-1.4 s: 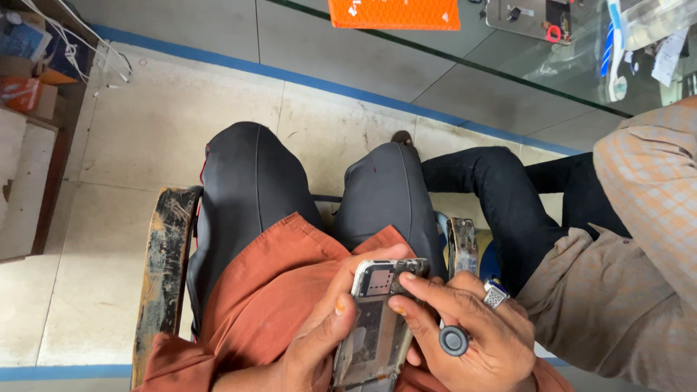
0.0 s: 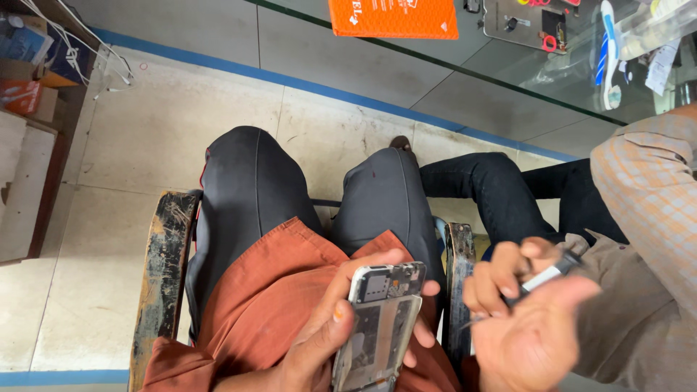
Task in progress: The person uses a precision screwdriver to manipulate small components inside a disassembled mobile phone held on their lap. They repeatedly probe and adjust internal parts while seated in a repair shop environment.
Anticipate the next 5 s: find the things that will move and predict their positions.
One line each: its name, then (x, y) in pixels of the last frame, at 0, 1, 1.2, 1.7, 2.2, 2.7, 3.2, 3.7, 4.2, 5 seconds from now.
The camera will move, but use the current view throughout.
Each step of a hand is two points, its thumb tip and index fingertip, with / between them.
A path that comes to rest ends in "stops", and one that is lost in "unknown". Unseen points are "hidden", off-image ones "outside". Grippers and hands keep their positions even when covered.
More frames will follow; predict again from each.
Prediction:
black and silver precision screwdriver: (528, 286) (439, 306) (479, 298) (507, 349) (504, 351) (510, 356) (507, 353) stops
right hand: (583, 285)/(525, 254) (431, 330)/(470, 268) (460, 313)/(532, 268) (470, 322)/(432, 310) (466, 322)/(427, 301) (462, 336)/(443, 319) (471, 332)/(453, 311) (484, 328)/(438, 311) (483, 336)/(441, 316) (485, 334)/(439, 317)

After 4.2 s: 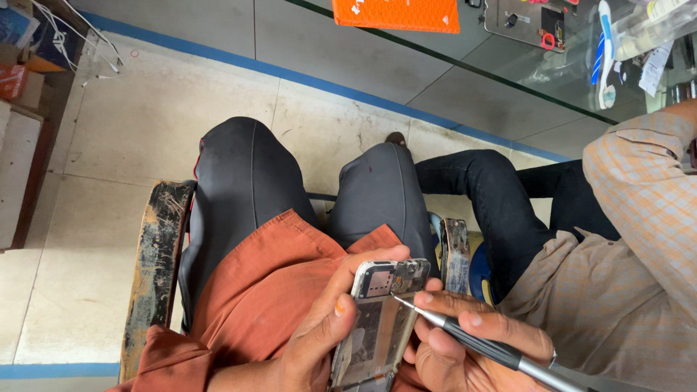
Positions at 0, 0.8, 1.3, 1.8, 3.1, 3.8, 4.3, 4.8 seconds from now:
black and silver precision screwdriver: (498, 351) (500, 347) (516, 307) (499, 247) (500, 239) (580, 265) (447, 276) (439, 290)
left hand: (343, 297)/(400, 255) (341, 295)/(399, 254) (345, 287)/(406, 251) (354, 268)/(403, 266) (384, 275)/(406, 277) (386, 273)/(406, 280) (391, 266)/(398, 271) (396, 266)/(397, 270)
right hand: (479, 327)/(438, 308) (482, 326)/(436, 309) (464, 275)/(581, 233) (484, 272)/(574, 223) (469, 257)/(591, 220) (540, 275)/(618, 227) (420, 275)/(405, 245) (422, 278)/(422, 248)

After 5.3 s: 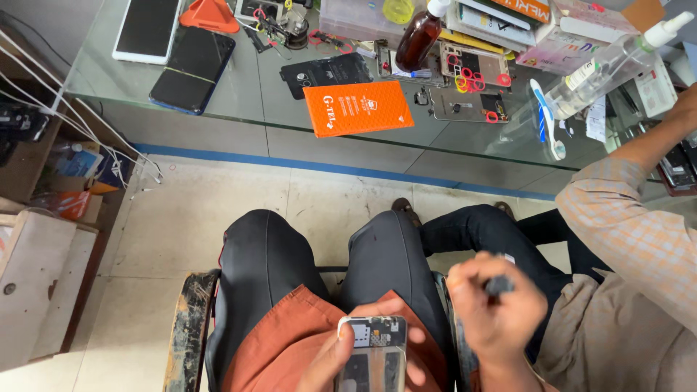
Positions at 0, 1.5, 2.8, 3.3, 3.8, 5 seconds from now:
disassembled mobile phone: (371, 370) (349, 250) (354, 256) stops
black and silver precision screwdriver: (495, 286) (423, 138) (377, 100) (369, 101) (334, 46) (309, 44)
left hand: (339, 322)/(393, 300) (333, 212)/(374, 216) (343, 221)/(382, 227) (344, 220)/(381, 228) (349, 229)/(383, 235) (350, 227)/(381, 233)
right hand: (456, 272)/(462, 271) (399, 134)/(402, 125) (356, 106)/(361, 99) (360, 92)/(355, 74) (318, 44)/(310, 33) (311, 46)/(300, 41)

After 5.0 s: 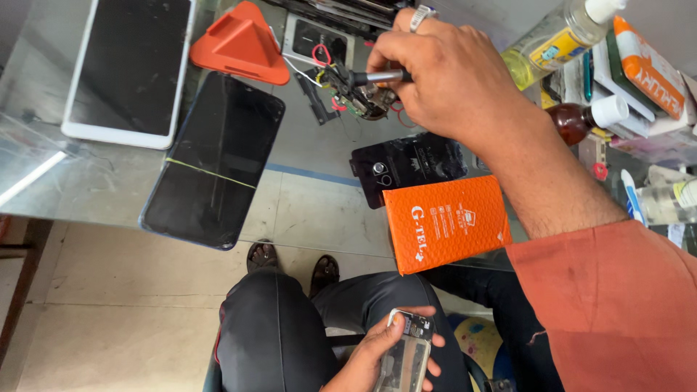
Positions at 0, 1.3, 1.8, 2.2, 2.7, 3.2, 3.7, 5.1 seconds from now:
disassembled mobile phone: (404, 354) (406, 350) (404, 353) (407, 383) outside outside outside outside
black and silver precision screwdriver: (394, 75) (390, 80) (449, 86) outside outside outside hidden hidden
left hand: (398, 312)/(429, 313) (399, 309)/(430, 312) (396, 308)/(429, 310) (402, 327)/(435, 323) outside outside outside outside
right hand: (396, 77)/(382, 69) (403, 78)/(388, 68) (436, 86)/(440, 67) outside outside outside outside outside

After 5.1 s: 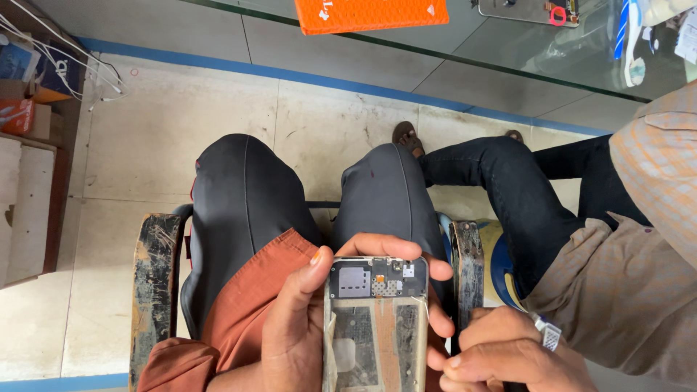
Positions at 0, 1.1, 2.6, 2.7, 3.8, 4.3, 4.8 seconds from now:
disassembled mobile phone: (376, 335) (376, 361) (377, 348) (377, 349) (363, 345) (365, 347) (367, 356)
black and silver precision screwdriver: hidden (499, 352) (452, 294) (459, 297) outside outside outside
left hand: (324, 243)/(409, 249) (397, 314)/(417, 304) (388, 295)/(406, 299) (384, 293)/(402, 295) (370, 283)/(385, 277) (379, 283)/(390, 280) (384, 294)/(395, 290)
right hand: (441, 379)/(456, 356) (430, 318)/(438, 306) (462, 291)/(443, 287) (474, 292)/(456, 287) (410, 383)/(411, 357) outside/(422, 359) (454, 377)/(445, 364)

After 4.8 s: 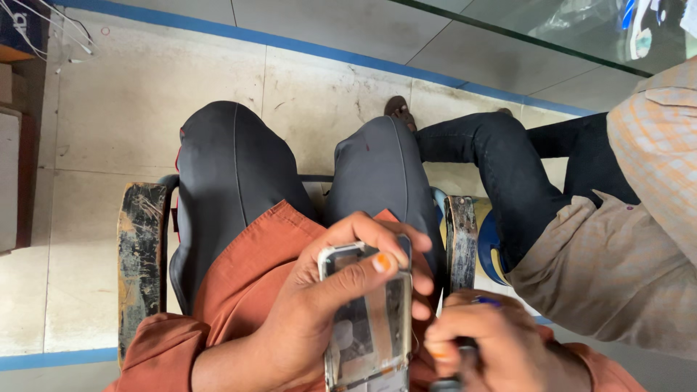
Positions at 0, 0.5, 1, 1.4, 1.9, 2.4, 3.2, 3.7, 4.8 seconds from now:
disassembled mobile phone: (367, 322) (369, 332) (371, 334) (374, 341) (375, 337) (376, 334) stops
black and silver precision screwdriver: (463, 359) (536, 356) (515, 345) (482, 322) (495, 314) (494, 298) (484, 285) (480, 283) (457, 267)
left hand: (385, 260)/(396, 257) (381, 293)/(398, 277) (381, 265)/(413, 276) (407, 300)/(421, 293) (405, 291)/(416, 285) (399, 293)/(407, 287) (399, 293)/(404, 286) (398, 289)/(404, 282) (385, 282)/(398, 284)
right hand: (450, 345)/(443, 332) (489, 360)/(490, 329) (461, 345)/(464, 320) (430, 291)/(446, 281) (433, 293)/(438, 278) (428, 299)/(432, 275) (424, 294)/(428, 271) (422, 286)/(428, 258) (444, 288)/(470, 238)

